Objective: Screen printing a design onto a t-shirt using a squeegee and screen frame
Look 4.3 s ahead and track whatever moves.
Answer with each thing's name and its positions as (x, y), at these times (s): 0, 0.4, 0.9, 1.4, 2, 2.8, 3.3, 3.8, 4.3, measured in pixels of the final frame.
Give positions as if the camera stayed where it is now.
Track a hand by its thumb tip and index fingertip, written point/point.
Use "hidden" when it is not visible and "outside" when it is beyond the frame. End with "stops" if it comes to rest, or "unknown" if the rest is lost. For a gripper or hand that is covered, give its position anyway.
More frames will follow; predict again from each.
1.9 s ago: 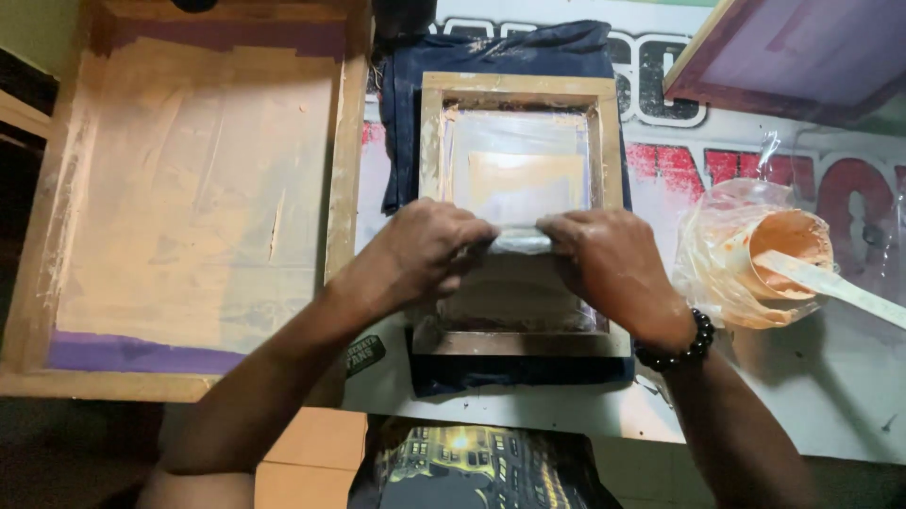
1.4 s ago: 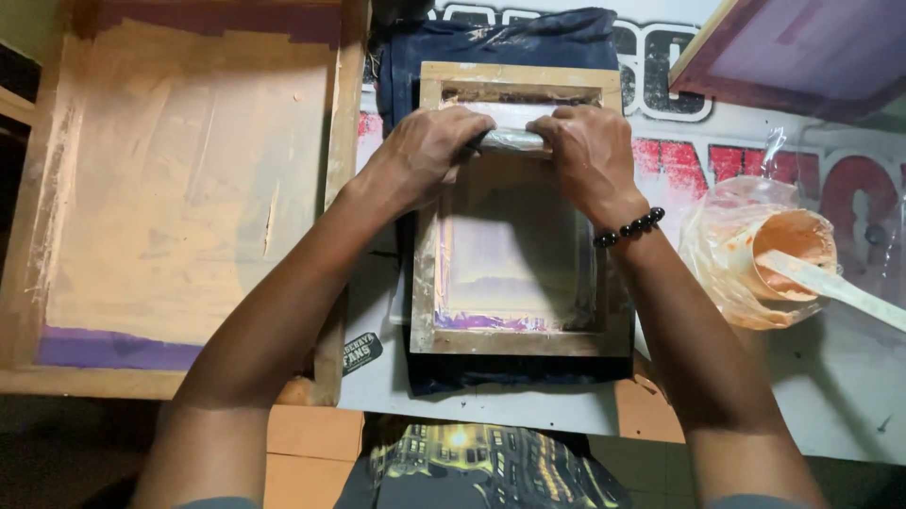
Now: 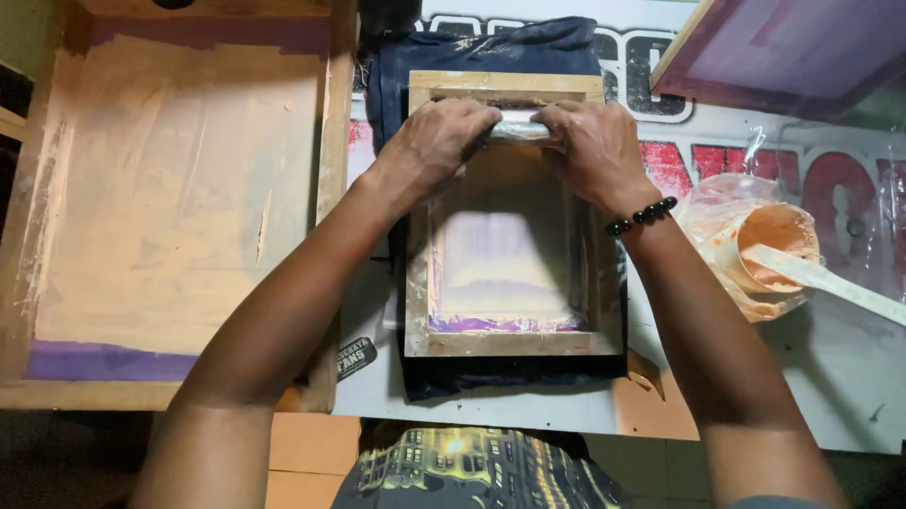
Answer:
black-handled squeegee: (518, 133) (519, 244) (527, 198) (490, 214) (516, 178) (516, 202) (515, 180) (488, 225) (514, 206)
left hand: (463, 165)/(493, 123) (481, 242)/(495, 232) (487, 200)/(489, 184) (456, 228)/(466, 197) (482, 193)/(481, 188) (463, 212)/(481, 191) (464, 198)/(473, 170) (455, 230)/(463, 208) (468, 213)/(481, 192)
right hand: (551, 153)/(546, 131) (549, 248)/(546, 238) (539, 208)/(540, 181) (522, 221)/(529, 215) (552, 193)/(535, 167) (549, 198)/(548, 195) (531, 195)/(537, 175) (521, 233)/(526, 222) (539, 225)/(535, 193)

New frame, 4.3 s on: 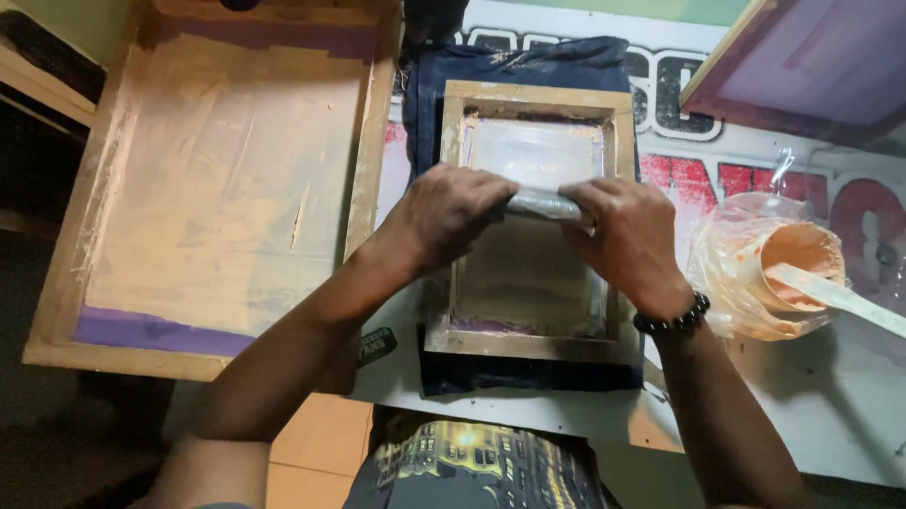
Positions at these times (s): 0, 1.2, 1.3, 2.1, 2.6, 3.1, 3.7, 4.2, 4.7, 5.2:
black-handled squeegee: (541, 209) (529, 275) (533, 295) (540, 242) (541, 153) (508, 201) (551, 281) (629, 271) (607, 278) (609, 280)
left hand: (497, 213)/(511, 193) (484, 290)/(504, 269) (485, 311)/(504, 289) (479, 260)/(505, 228) (496, 156)/(511, 137) (477, 205)/(488, 182) (485, 316)/(482, 225) (473, 376)/(459, 258) (457, 374)/(442, 264) (452, 374)/(406, 272)
right hand: (564, 230)/(562, 198) (545, 273)/(560, 271) (554, 301)/(563, 290) (561, 243)/(569, 242) (552, 173)/(569, 157) (537, 218)/(539, 203) (593, 312)/(588, 269) (630, 272)/(640, 268) (622, 296)/(644, 270) (690, 333)/(661, 316)

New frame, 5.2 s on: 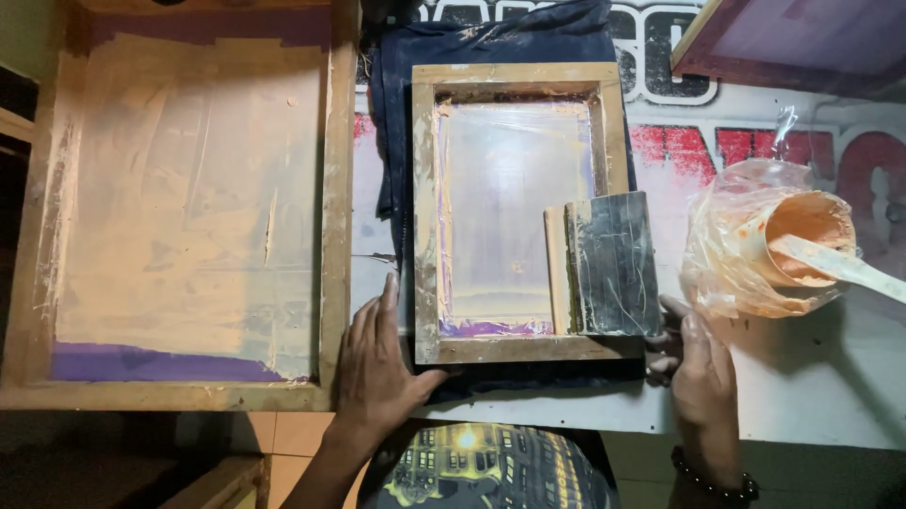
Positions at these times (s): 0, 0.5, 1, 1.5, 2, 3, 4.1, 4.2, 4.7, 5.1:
black-handled squeegee: (603, 266) (603, 266) (603, 266) (603, 266) (604, 266) (611, 259) (625, 254) stops
left hand: (447, 376)/(387, 277) (407, 366)/(400, 308) (406, 336)/(411, 321) (407, 335)/(401, 313) (405, 329)/(401, 322) (396, 321)/(399, 312) (412, 313)/(388, 325) (416, 314)/(389, 323) stops
right hand: (692, 318)/(660, 299) (656, 360)/(647, 335) (632, 356)/(627, 343) (625, 361)/(627, 342) (634, 355)/(631, 337) (646, 356)/(648, 334) (623, 399)/(637, 345) (616, 368)/(575, 349) (635, 354)/(612, 336) (674, 340)/(651, 330)

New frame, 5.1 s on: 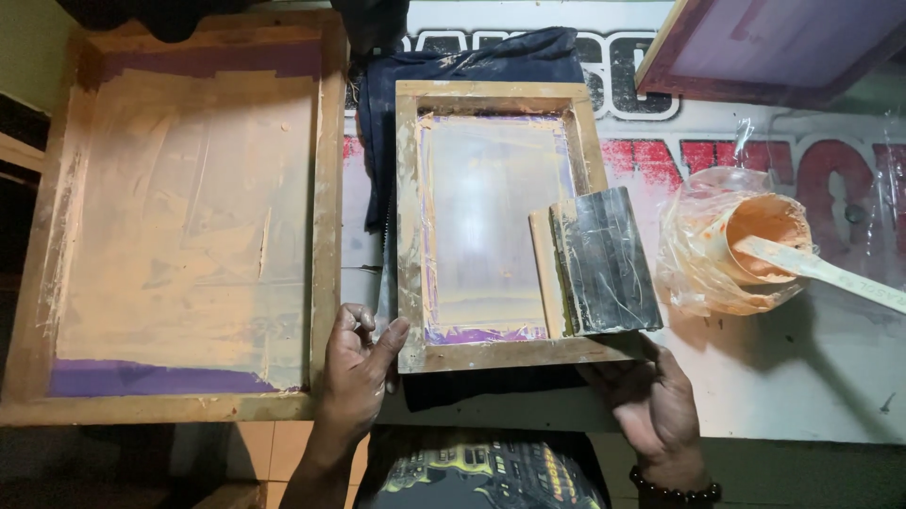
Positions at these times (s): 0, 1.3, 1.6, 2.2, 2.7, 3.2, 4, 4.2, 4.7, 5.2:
left hand: (401, 321)/(372, 332) (398, 321)/(375, 311) (400, 324)/(376, 314) (393, 320)/(372, 316) (393, 320)/(367, 319) (393, 317)/(367, 317) (391, 315)/(363, 317) stops
right hand: (648, 340)/(626, 331) (637, 341)/(627, 326) (631, 337)/(631, 331) (626, 353)/(610, 331) (637, 365)/(625, 345) (623, 368)/(609, 335) (623, 343)/(607, 339) (637, 356)/(612, 346) (616, 352)/(594, 337) (606, 383)/(610, 360)

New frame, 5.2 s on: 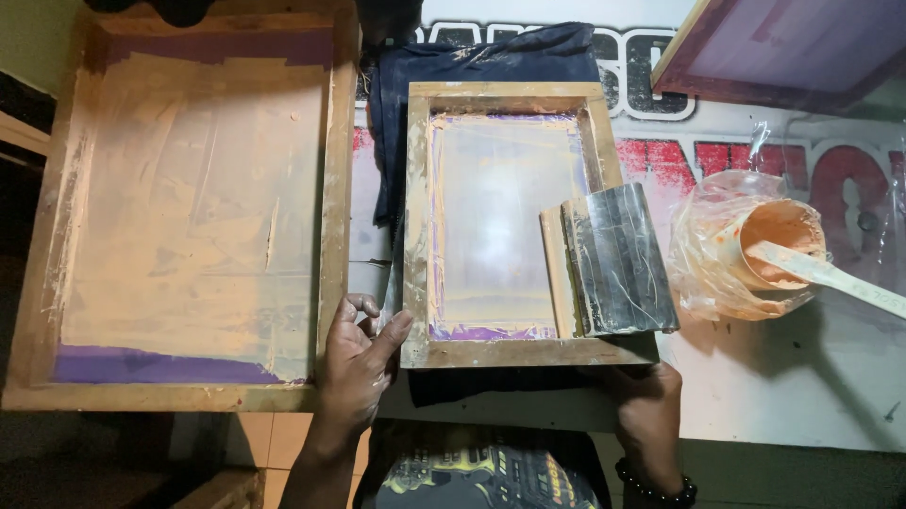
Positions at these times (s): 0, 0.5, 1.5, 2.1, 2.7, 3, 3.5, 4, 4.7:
left hand: (403, 315)/(373, 318) (405, 317)/(373, 320) (405, 319)/(370, 320) (403, 319)/(369, 322) (401, 320)/(368, 295) (396, 321)/(369, 296) (402, 325)/(394, 295) (401, 324)/(399, 302) (396, 325)/(384, 303)
right hand: (611, 383)/(616, 360) (599, 379)/(619, 357) (602, 376)/(639, 353) (615, 388)/(650, 352) (606, 370)/(607, 361) (599, 381)/(608, 374) (623, 362)/(617, 349) (646, 365)/(643, 350) (659, 356)/(635, 328)

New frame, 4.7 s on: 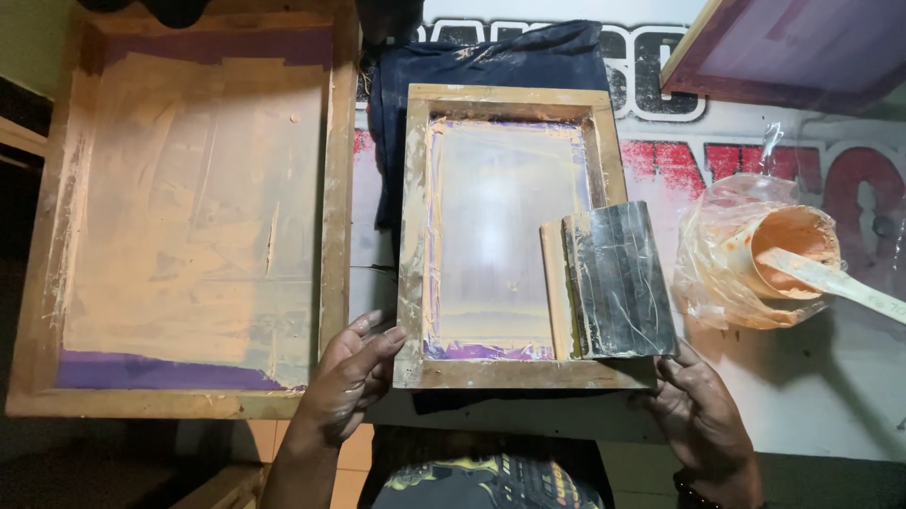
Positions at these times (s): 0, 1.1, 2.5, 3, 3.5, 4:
black-handled squeegee: (607, 281) (617, 282) (600, 294) (603, 294) (619, 267) (605, 227)
small wooden screen frame: (515, 233) (521, 238) (516, 243) (521, 243) (525, 227) (515, 186)
left hand: (397, 334)/(386, 309) (436, 404)/(434, 349) (429, 376)/(404, 339) (433, 376)/(422, 355) (427, 347)/(401, 311) (398, 249)/(379, 240)
right hand: (665, 367)/(642, 337) (660, 377)/(652, 366) (627, 380)/(622, 356) (630, 379)/(632, 353) (661, 356)/(651, 333) (639, 306)/(640, 280)

